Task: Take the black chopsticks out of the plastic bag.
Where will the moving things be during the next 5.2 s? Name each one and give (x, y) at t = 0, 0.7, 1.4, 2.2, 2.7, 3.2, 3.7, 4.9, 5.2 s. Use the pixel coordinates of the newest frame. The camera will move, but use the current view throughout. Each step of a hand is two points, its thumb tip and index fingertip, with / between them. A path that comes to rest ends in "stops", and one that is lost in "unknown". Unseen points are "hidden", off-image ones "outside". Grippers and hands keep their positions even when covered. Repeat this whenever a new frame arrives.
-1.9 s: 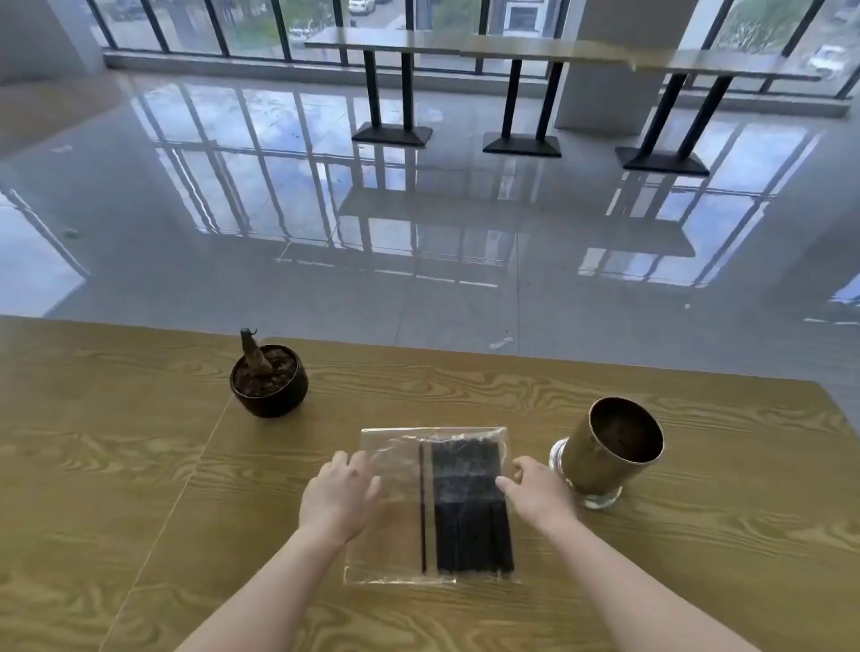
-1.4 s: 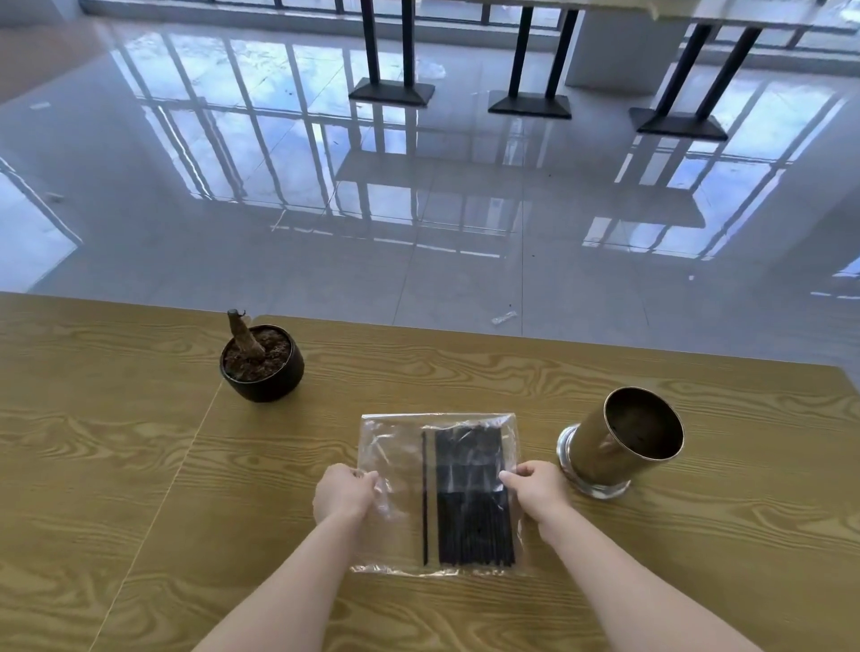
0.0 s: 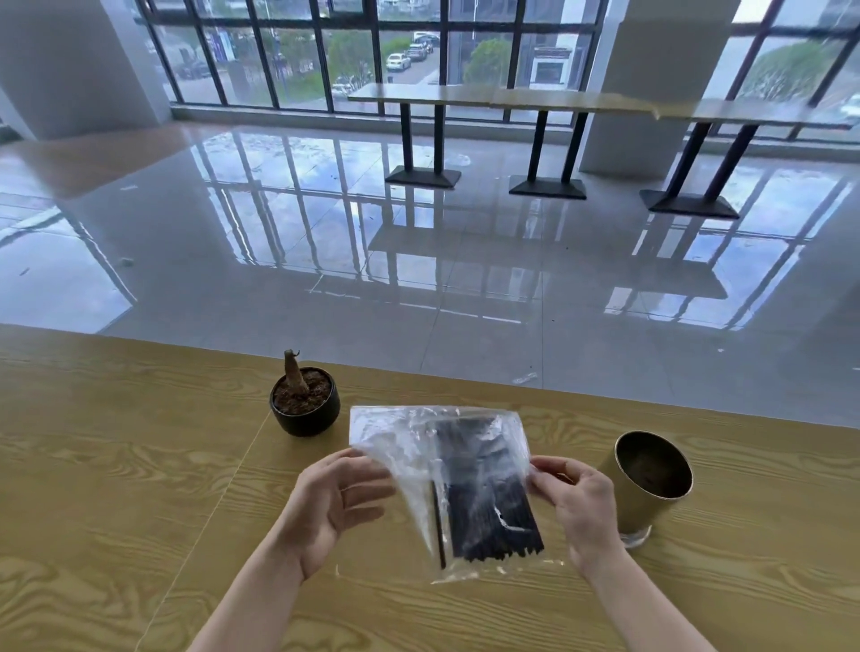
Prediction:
clear plastic bag: (450, 481) (435, 471) (475, 450) (516, 448) (496, 460) (492, 447) (504, 439) (490, 398) (496, 386)
bundle of black chopsticks: (484, 489) (460, 475) (489, 472) (524, 448) (527, 467) (537, 476) (544, 472) (452, 473) (453, 465)
left hand: (376, 467)/(377, 457) (357, 460)/(351, 441) (496, 457)/(505, 437) (504, 457)/(502, 441) (414, 345)/(418, 346) (398, 327)/(406, 327) (438, 480)/(418, 480) (431, 451)/(443, 451) (454, 448)/(450, 442)
right hand: (530, 477)/(530, 465) (493, 477)/(490, 451) (496, 448)/(487, 425) (502, 464)/(496, 407) (541, 488)/(521, 426) (559, 486)/(525, 435) (555, 486)/(520, 442) (553, 404)/(540, 394) (550, 397)/(543, 368)

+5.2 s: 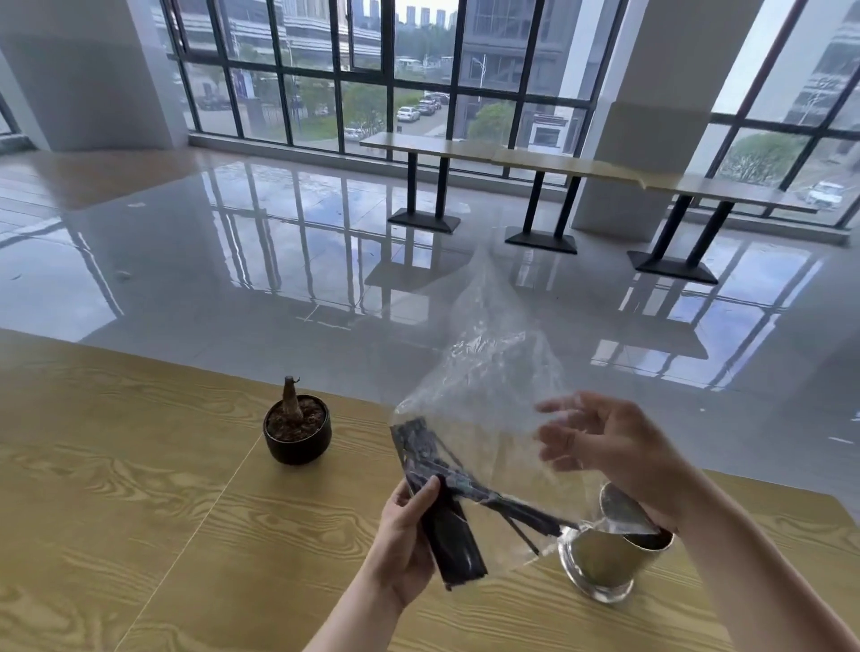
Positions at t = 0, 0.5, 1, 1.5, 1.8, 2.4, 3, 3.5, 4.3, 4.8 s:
clear plastic bag: (494, 423) (474, 397) (474, 385) (466, 390) (472, 412) (516, 464) (484, 473) (456, 474) (494, 348) (455, 324)
bundle of black chopsticks: (446, 500) (435, 473) (451, 461) (443, 466) (426, 485) (426, 512) (397, 523) (374, 520) (438, 452) (432, 425)
left hand: (449, 483)/(444, 477) (433, 461)/(436, 445) (427, 443)/(427, 409) (414, 437)/(413, 407) (430, 459)/(419, 426) (454, 508)/(442, 474) (424, 521)/(414, 491) (404, 508)/(394, 480) (444, 438)/(439, 429) (425, 404)/(436, 392)
right hand: (545, 437)/(539, 410) (547, 430)/(550, 416) (554, 411)/(547, 396) (549, 448)/(550, 426) (572, 589)/(544, 535) (486, 341)/(489, 307) (464, 387)/(463, 376) (477, 398)/(480, 395) (612, 238)/(597, 192) (587, 364)/(571, 356)

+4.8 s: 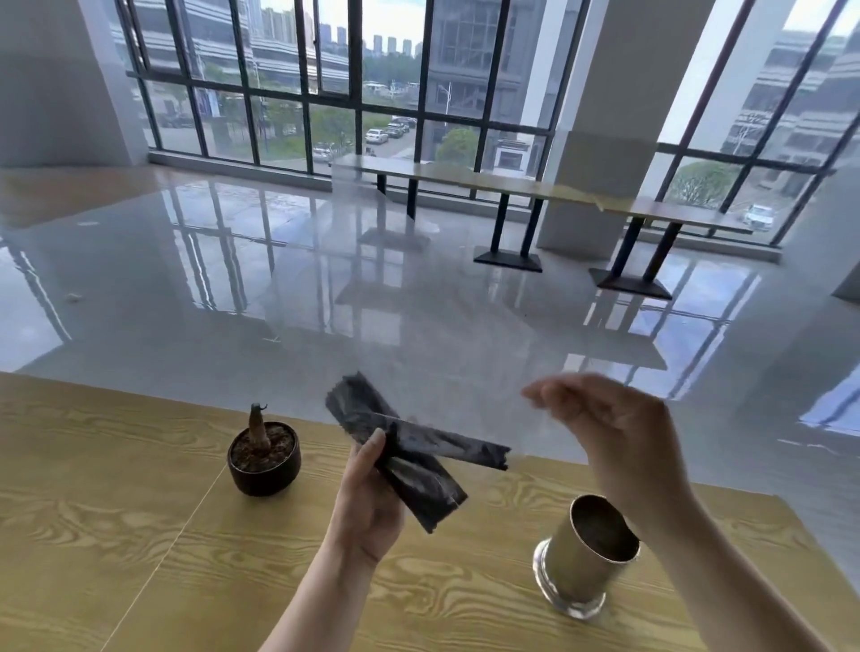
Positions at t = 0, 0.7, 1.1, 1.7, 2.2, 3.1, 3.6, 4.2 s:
clear plastic bag: (423, 350) (407, 351) (402, 381) (458, 419) (629, 491) (815, 543) (800, 512) (754, 475)
bundle of black chopsticks: (403, 450) (407, 454) (416, 467) (478, 501) (646, 592) outside (819, 626) (721, 572)
left hand: (396, 430)/(407, 416) (371, 418)/(382, 393) (382, 421)/(372, 397) (452, 446)/(437, 414) (588, 484)/(595, 472) (703, 536)/(747, 575) (717, 534)/(731, 551) (689, 519)/(713, 537)
right hand: (549, 388)/(534, 379) (521, 419)/(520, 416) (533, 427)/(531, 406) (543, 493)/(527, 467) (776, 612)/(764, 550) outside outside (847, 478)/(842, 451)

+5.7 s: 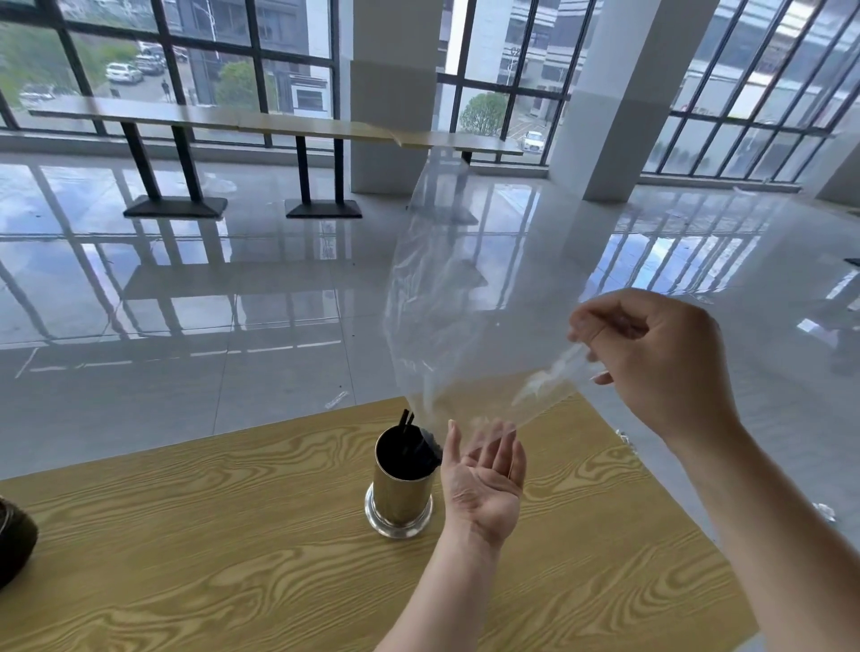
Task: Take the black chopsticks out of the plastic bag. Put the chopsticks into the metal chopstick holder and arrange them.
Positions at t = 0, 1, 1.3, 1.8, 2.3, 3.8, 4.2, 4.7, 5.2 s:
clear plastic bag: (470, 323) (379, 351) (244, 445) (139, 611) outside (197, 578) stops
bundle of black chopsticks: (408, 448) (408, 448) (408, 448) (408, 448) (408, 448) (421, 443) (423, 438) (415, 435) (412, 437)
left hand: (463, 417)/(490, 429) (285, 404)/(278, 395) (116, 502)/(96, 512) outside outside (406, 436)/(386, 405) (415, 424)/(411, 413) (400, 426)/(399, 440) (393, 419)/(389, 417)
right hand: (579, 311)/(570, 316) (494, 374)/(489, 367) (364, 450)/(368, 435) (283, 584)/(293, 535) (293, 616)/(301, 572) (410, 474)/(450, 423) (419, 444)/(432, 425) (410, 430)/(416, 426) (410, 429)/(425, 397)

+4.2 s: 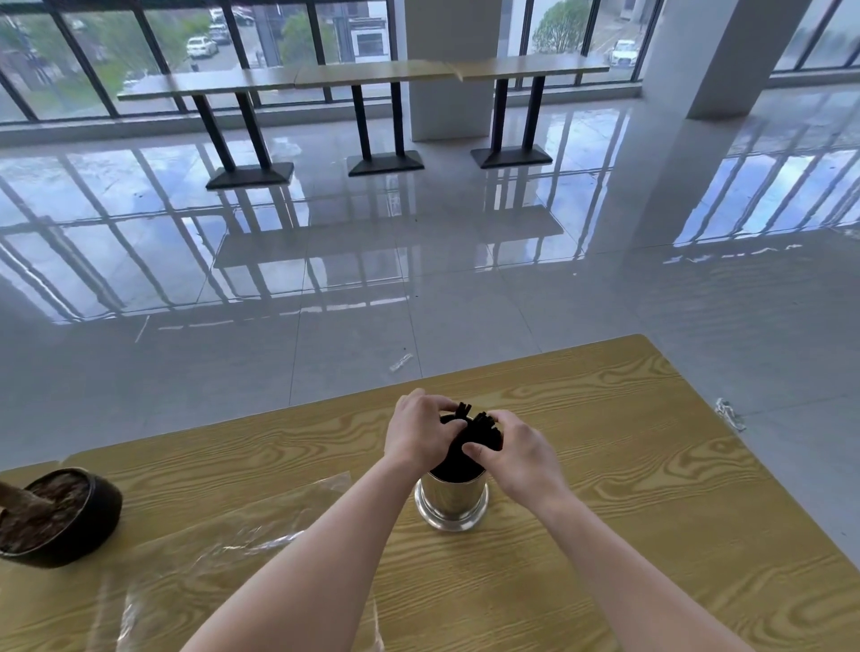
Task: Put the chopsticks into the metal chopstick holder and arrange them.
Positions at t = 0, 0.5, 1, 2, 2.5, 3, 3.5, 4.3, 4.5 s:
small bunch of black chopsticks: hidden hidden hidden hidden (445, 401) (427, 399) (426, 408) (435, 398) (434, 395)
left hand: (462, 416)/(458, 402) (444, 420)/(442, 437) (437, 410)/(433, 408) (439, 411)/(440, 410) (443, 386)/(439, 382) (427, 384)/(427, 382) (427, 394)/(425, 392) (440, 386)/(445, 380) (439, 379)/(447, 371)
right hand: (466, 442)/(483, 417) (455, 425)/(463, 419) (456, 423)/(475, 384) (452, 401)/(450, 398) (449, 371)/(449, 369) (458, 391)/(452, 389) (453, 399)/(443, 404) (433, 370)/(430, 370) (428, 360)/(424, 357)

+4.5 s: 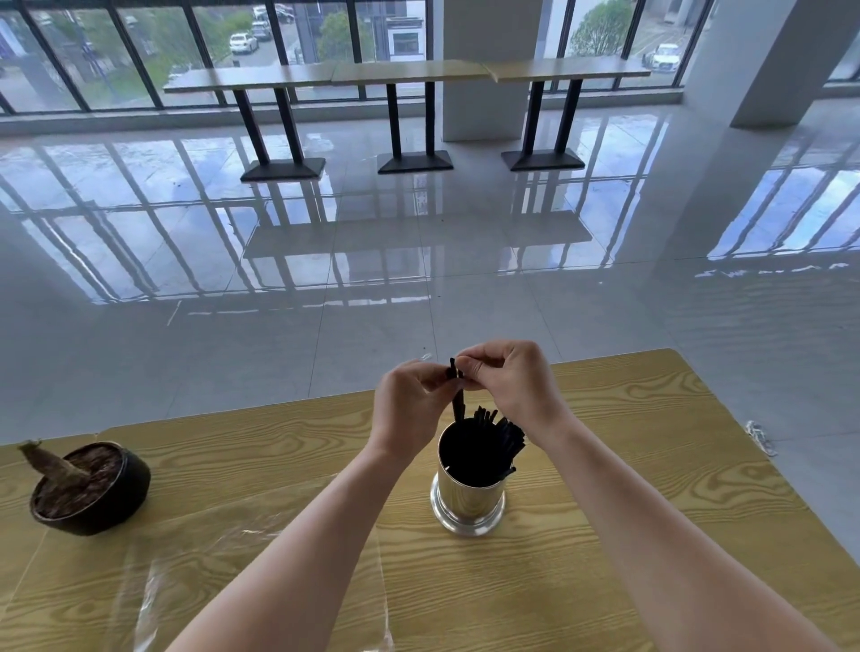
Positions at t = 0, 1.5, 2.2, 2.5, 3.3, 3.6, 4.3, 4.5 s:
small bunch of black chopsticks: (458, 397) (463, 383) (523, 384) (495, 419) hidden hidden hidden hidden
left hand: (464, 381)/(474, 373) (418, 394)/(417, 399) (413, 419)/(415, 406) (423, 440)/(433, 427) (441, 431)/(442, 412) (471, 405)/(461, 380) (467, 398)/(472, 398) (461, 392)/(464, 391)
right hand: (454, 362)/(451, 358) (529, 363)/(523, 359) (541, 360)/(546, 358) (490, 405)/(496, 403) (479, 442)/(478, 411) (503, 439)/(501, 412) (535, 425)/(534, 408) (529, 412)/(526, 400)

